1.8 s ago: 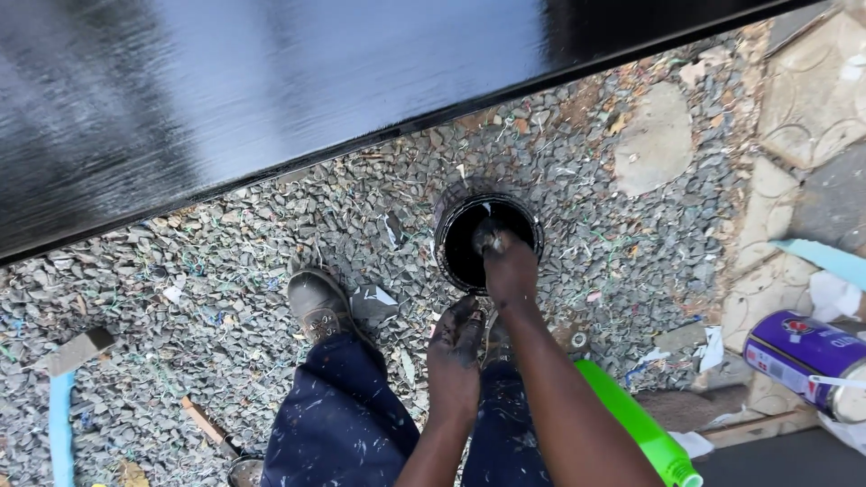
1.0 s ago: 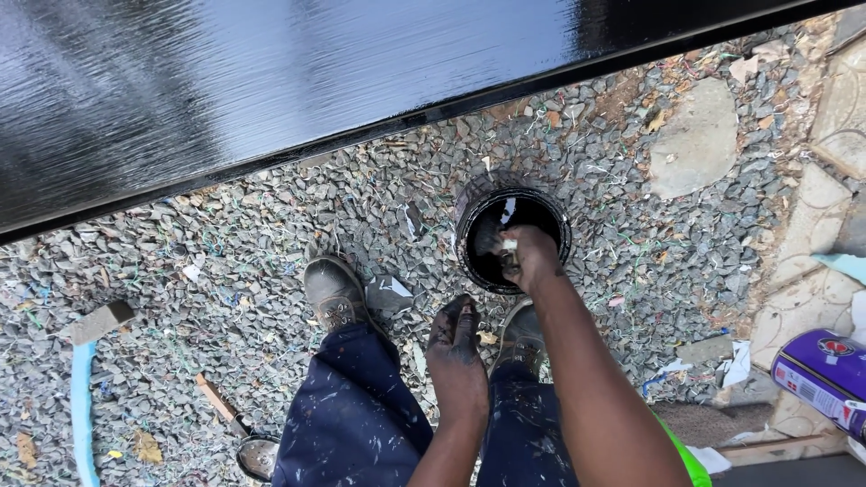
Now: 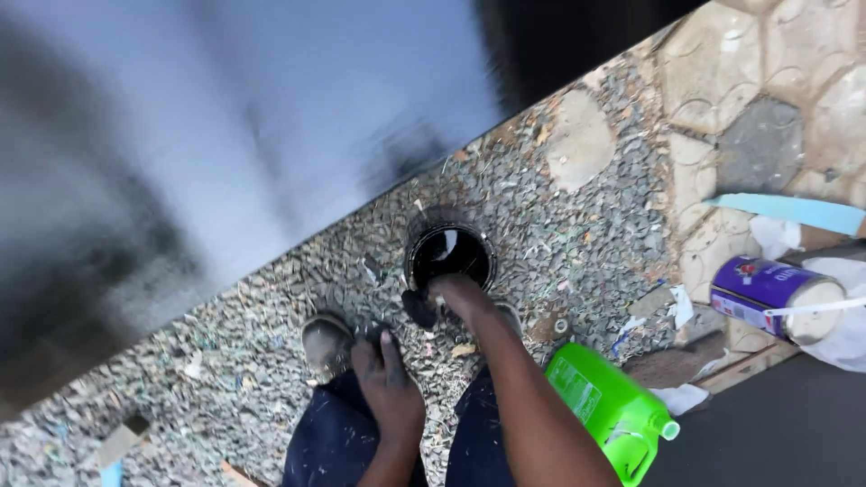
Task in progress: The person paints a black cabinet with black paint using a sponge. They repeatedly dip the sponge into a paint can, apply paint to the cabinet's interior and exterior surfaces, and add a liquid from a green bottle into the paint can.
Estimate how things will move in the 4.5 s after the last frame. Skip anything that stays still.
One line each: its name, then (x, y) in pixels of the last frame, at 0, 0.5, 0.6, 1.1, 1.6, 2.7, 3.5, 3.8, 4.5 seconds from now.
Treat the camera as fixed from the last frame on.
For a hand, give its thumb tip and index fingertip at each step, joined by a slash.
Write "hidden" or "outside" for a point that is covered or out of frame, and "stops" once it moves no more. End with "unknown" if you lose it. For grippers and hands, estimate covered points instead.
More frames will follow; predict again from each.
paint-soaked black sponge: (421, 307) (652, 200) (737, 138) outside outside (397, 234) (305, 286) (83, 415) outside
left hand: (389, 345)/(382, 343) (646, 244)/(633, 257) (822, 148)/(797, 172) outside outside (264, 421)/(306, 436) outside/(171, 472) outside outside
right hand: (430, 293)/(426, 291) (670, 211)/(658, 195) (748, 153)/(755, 146) outside outside (416, 252)/(413, 236) (315, 291)/(318, 285) (82, 410)/(85, 398) outside

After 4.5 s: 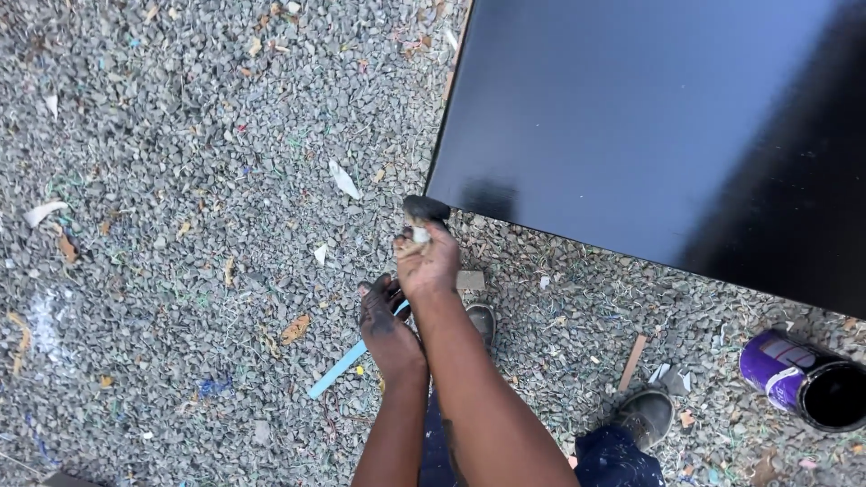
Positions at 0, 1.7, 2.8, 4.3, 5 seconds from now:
paint-soaked black sponge: (425, 212) outside outside outside outside
open can of black paint: (807, 381) (807, 381) outside outside outside
left hand: (370, 292)/(391, 280) (814, 455)/(799, 443) (837, 388)/(846, 374) outside outside
right hand: (425, 224)/(426, 222) outside outside outside outside

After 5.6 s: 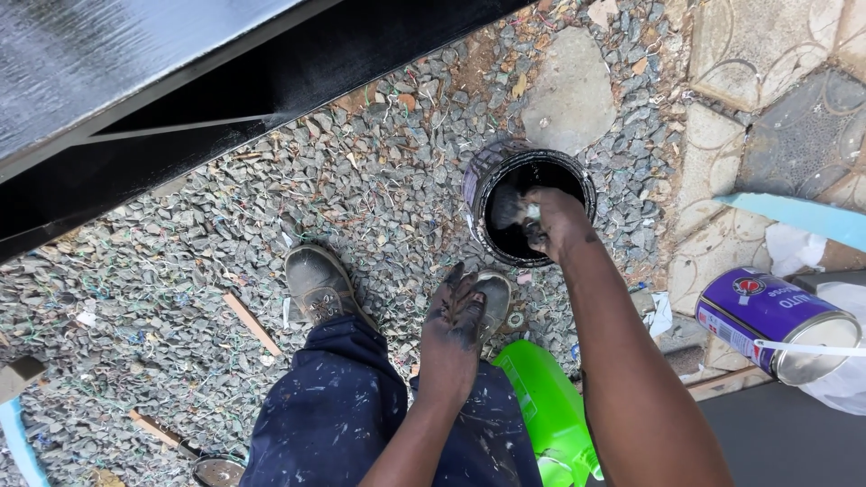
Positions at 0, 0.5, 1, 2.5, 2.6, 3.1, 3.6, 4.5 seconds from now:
paint-soaked black sponge: (511, 207) (505, 210) (561, 273) (627, 311) (607, 305) (548, 284) (542, 270) (477, 248)
green plastic bottle: (547, 413) (547, 413) (547, 413) (589, 331) (587, 330) (591, 323) (616, 303) (559, 379)
white bottle cap: (602, 475) (602, 475) (602, 475) (638, 331) (616, 328) (556, 322) (557, 306) (512, 272)
left hand: (484, 299)/(471, 267) (485, 295)/(473, 269) (571, 328)/(564, 306) (641, 341)/(633, 314) (619, 332)/(609, 300) (557, 327)/(520, 297) (567, 324)/(552, 330) (526, 267)/(462, 263)
right hand: (533, 199)/(523, 206) (524, 201)/(517, 211) (577, 291)/(582, 290) (617, 357)/(615, 376) (608, 358)/(609, 379) (591, 362)/(595, 379) (668, 321)/(675, 309) (589, 265)/(583, 275)

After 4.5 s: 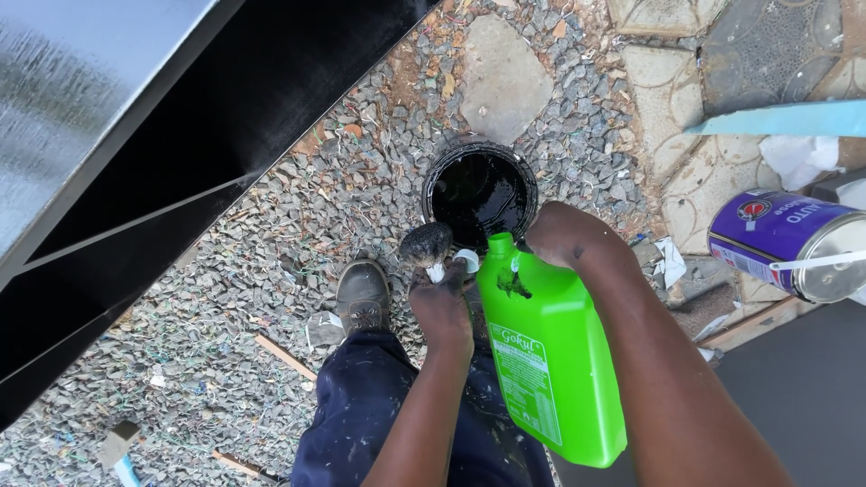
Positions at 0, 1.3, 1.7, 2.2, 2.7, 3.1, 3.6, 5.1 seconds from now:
paint-soaked black sponge: (426, 248) (597, 267) (608, 268) (603, 260) (481, 230) (391, 235) (350, 221) (334, 224)
open can of black paint: (479, 193) (479, 193) (479, 193) (479, 193) (479, 193) (473, 203) (453, 264) (447, 264)
green plastic bottle: (552, 349) (614, 281) (608, 296) (664, 307) (655, 311) stops
white bottle cap: (465, 261) (620, 295) (632, 300) (740, 321) stops
left hand: (469, 255)/(422, 264) (621, 292)/(601, 262) (641, 294)/(607, 268) (613, 291)/(600, 286) (504, 260)/(458, 255) (424, 252)/(385, 253) (376, 246)/(395, 260) (354, 246)/(384, 258)
right hand: (535, 236)/(539, 246) (623, 302)/(608, 331) (644, 306)/(608, 324) (723, 340)/(682, 348) (529, 262)/(541, 241) (491, 264)/(512, 227) (509, 322)/(523, 282) (507, 317)/(513, 286)

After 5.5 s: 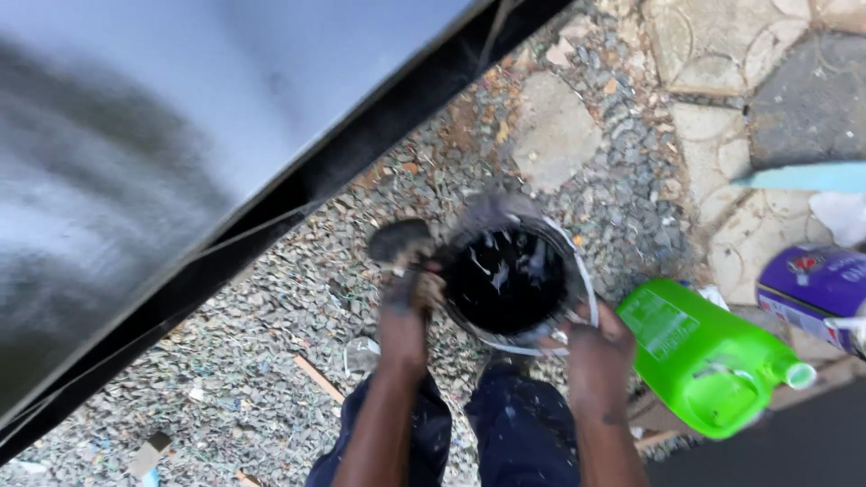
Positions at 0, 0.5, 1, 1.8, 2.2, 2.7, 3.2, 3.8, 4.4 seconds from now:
paint-soaked black sponge: (402, 242) (388, 247) (365, 257) (385, 245) (406, 255) (444, 245) (515, 268) (502, 213) (502, 211)
open can of black paint: (506, 273) (499, 286) (487, 284) (504, 269) (521, 282) (507, 234) (510, 226) stops
left hand: (415, 270)/(441, 278) (406, 271)/(433, 279) (401, 280)/(430, 299) (422, 271)/(450, 287) (423, 278)/(446, 299) (465, 270)/(439, 269) (518, 330)/(516, 324) (488, 299)/(500, 311) (478, 302)/(485, 317)
right hand: (567, 334)/(568, 307) (566, 334)/(575, 294) (551, 339)/(549, 305) (581, 333)/(584, 300) (595, 324)/(596, 295) (553, 290)/(568, 274) (522, 295)/(519, 272) (506, 223)/(513, 203) (507, 220)/(505, 214)

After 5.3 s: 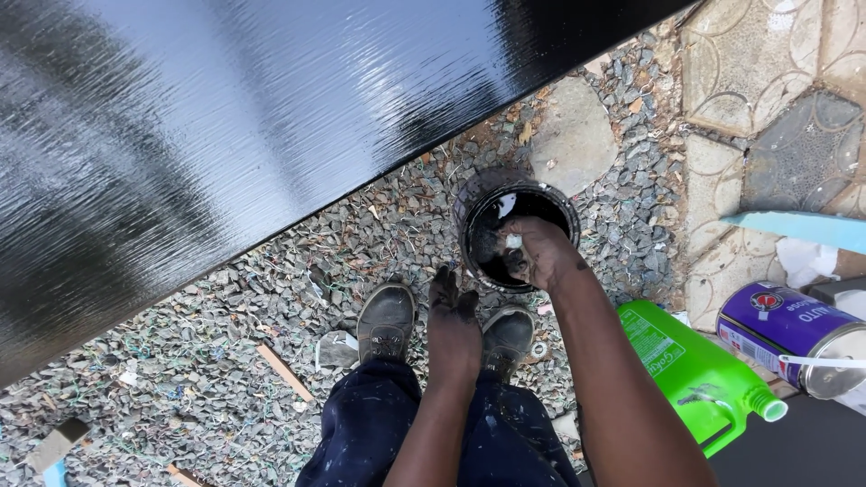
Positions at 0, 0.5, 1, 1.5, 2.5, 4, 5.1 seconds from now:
paint-soaked black sponge: (492, 245) (503, 228) (513, 229) (511, 208) (504, 245) (673, 274) outside
left hand: (471, 293)/(444, 271) (462, 291)/(444, 270) (471, 293)/(463, 273) (480, 298)/(480, 275) (468, 291)/(465, 275) (605, 455)/(600, 411) unknown
right hand: (504, 230)/(503, 232) (520, 233)/(514, 229) (515, 229)/(525, 222) (509, 216)/(511, 208) (512, 227)/(523, 224) (697, 295)/(689, 252) outside

